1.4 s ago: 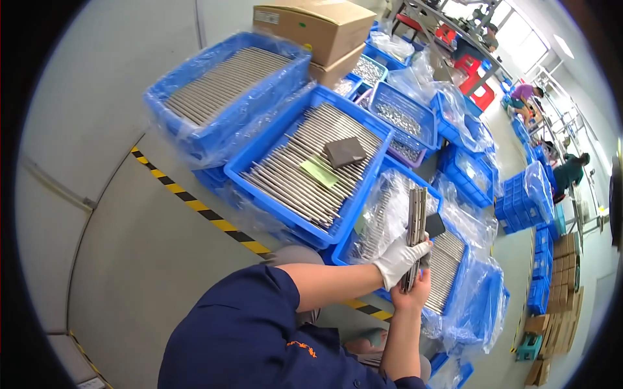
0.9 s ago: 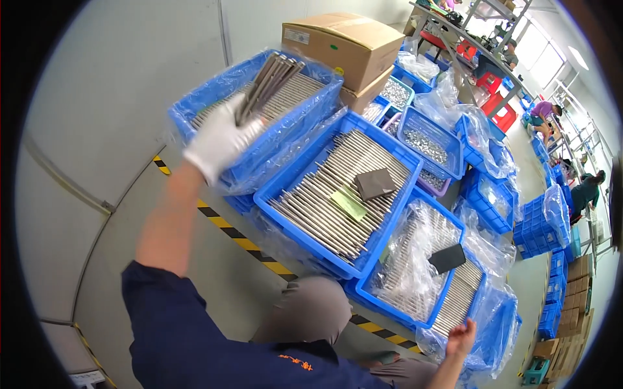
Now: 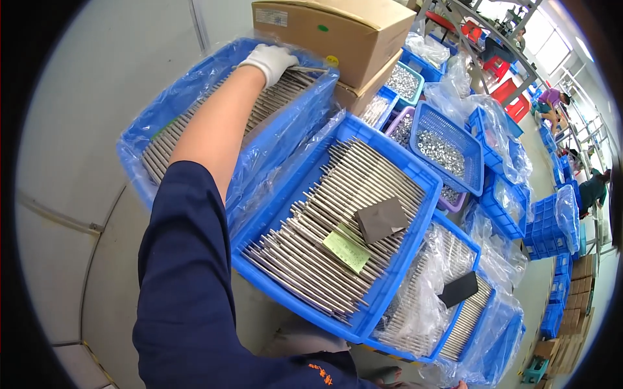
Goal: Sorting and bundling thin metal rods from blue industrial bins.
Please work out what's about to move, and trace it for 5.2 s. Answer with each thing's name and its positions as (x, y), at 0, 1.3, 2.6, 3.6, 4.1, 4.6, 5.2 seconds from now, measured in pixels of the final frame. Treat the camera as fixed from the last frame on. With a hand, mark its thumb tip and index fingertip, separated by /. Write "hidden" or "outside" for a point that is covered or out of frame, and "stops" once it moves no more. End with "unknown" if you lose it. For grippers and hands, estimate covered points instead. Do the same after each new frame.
left hand: (277, 67)/(292, 63) (287, 71)/(288, 65) (194, 64)/(202, 55) (418, 384)/(422, 381) (464, 322)/(464, 314) (455, 290)/(462, 271) (456, 288)/(459, 279)
right hand: (462, 379)/(458, 379) (460, 374)/(458, 373) outside outside outside/(450, 388) (459, 378)/(459, 374) (461, 375)/(461, 371)

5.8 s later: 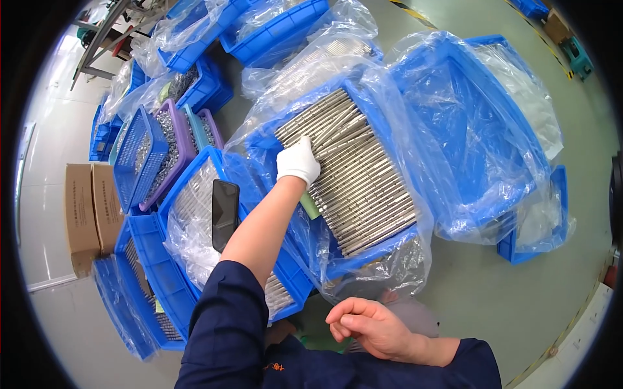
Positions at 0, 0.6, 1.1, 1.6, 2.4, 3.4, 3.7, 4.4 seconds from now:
bundle of thin metal rods: (333, 131) (335, 141) (218, 271) (222, 320) (257, 313) (247, 303) (235, 310) (225, 300)
left hand: (311, 157)/(307, 148) (319, 167)/(319, 167) (236, 300)/(246, 284) (237, 339)/(238, 330) (266, 350)/(271, 338) (256, 349)/(266, 338) (252, 350)/(264, 335) (245, 335)/(248, 323)
right hand: (344, 319)/(328, 319) (324, 353)/(310, 347) (303, 328)/(293, 308) (271, 322)/(263, 306) (304, 353)/(299, 331) (272, 332)/(272, 322) (278, 334)/(282, 332) (281, 339)/(280, 333)

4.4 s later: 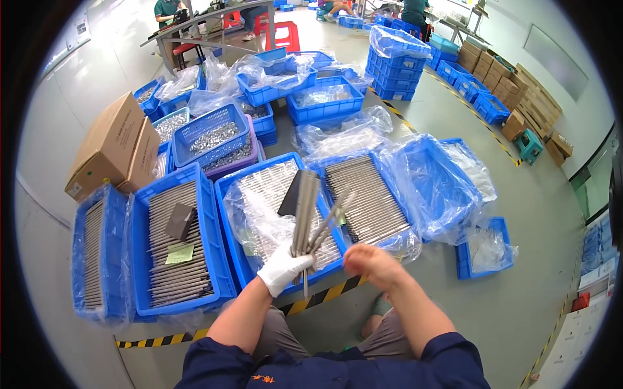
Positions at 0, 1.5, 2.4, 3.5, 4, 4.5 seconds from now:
bundle of thin metal rods: (307, 229) (317, 241) (306, 236) (322, 250) (316, 249) (311, 238)
left hand: (315, 260)/(316, 254) (331, 265)/(333, 259) (317, 258)/(319, 248) (331, 278)/(332, 270) (327, 270)/(329, 266) (325, 264)/(329, 254)
right hand: (350, 256)/(346, 257) (336, 258)/(332, 257) (324, 310)/(321, 310) (360, 245)/(357, 235) (348, 247)/(344, 242) (332, 272)/(326, 278)

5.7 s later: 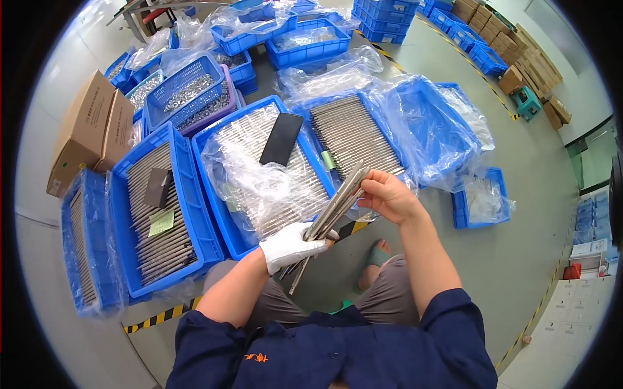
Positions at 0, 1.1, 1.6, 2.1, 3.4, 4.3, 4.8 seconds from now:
bundle of thin metal rods: (326, 219) (320, 211) (299, 194) (300, 190) (320, 212) (314, 212) (311, 208)
left hand: (330, 245)/(334, 240) (330, 237)/(331, 230) (316, 213)/(318, 210) (317, 218)/(319, 207) (326, 238)/(331, 232) (326, 237)/(325, 234) (325, 226)/(325, 226)
right hand: (365, 181)/(358, 178) (336, 209)/(329, 204) (358, 184)/(351, 185) (320, 227)/(316, 235) (376, 171)/(369, 166) (375, 182)/(373, 175) (334, 208)/(330, 200)

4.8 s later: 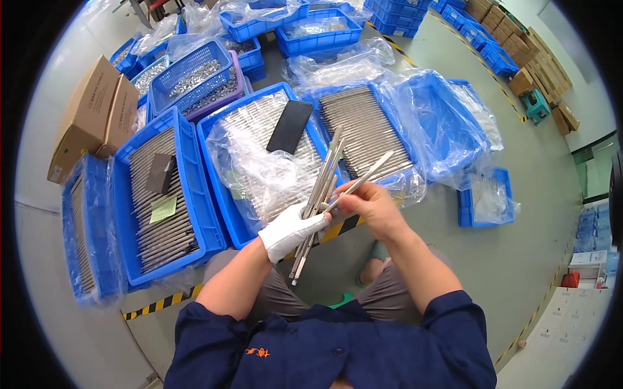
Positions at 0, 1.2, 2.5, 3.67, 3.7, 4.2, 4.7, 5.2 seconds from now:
bundle of thin metal rods: (318, 199) (299, 193) (325, 221) (288, 188) (296, 194) (337, 222) (331, 225) (303, 203)
left hand: (332, 218)/(331, 218) (316, 211)/(318, 201) (346, 227)/(346, 231) (306, 201)/(308, 191) (310, 209)/(315, 200) (332, 248)/(345, 244) (335, 239)/(343, 234) (329, 212)/(317, 165)
right hand: (342, 200)/(338, 192) (340, 231)/(335, 231) (371, 183)/(368, 179) (337, 232)/(330, 236) (345, 209)/(339, 212) (393, 166)/(385, 160) (358, 192)/(350, 188) (382, 175)/(372, 180)

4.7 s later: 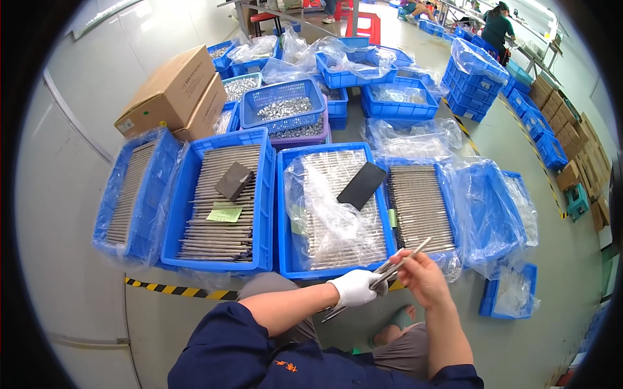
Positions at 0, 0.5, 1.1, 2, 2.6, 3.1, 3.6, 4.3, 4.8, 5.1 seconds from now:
bundle of thin metal rods: (375, 280) (360, 254) (370, 254) (262, 241) (114, 222) (126, 229) (128, 230) (128, 234) (132, 224) (131, 229)
left hand: (373, 293)/(381, 291) (381, 269)/(381, 226) (391, 256)/(388, 257) (278, 238)/(282, 236) (111, 224)/(117, 218) (118, 236)/(131, 218) (113, 239)/(127, 222) (118, 238)/(123, 231) (125, 218)/(130, 211) (130, 214)/(133, 211)
right hand: (408, 259)/(402, 254) (429, 249)/(420, 252) (388, 277)/(377, 280) (352, 249)/(335, 254) (478, 257)/(473, 257) (476, 266)/(472, 272) (474, 268)/(469, 272) (467, 267)/(463, 275) stops

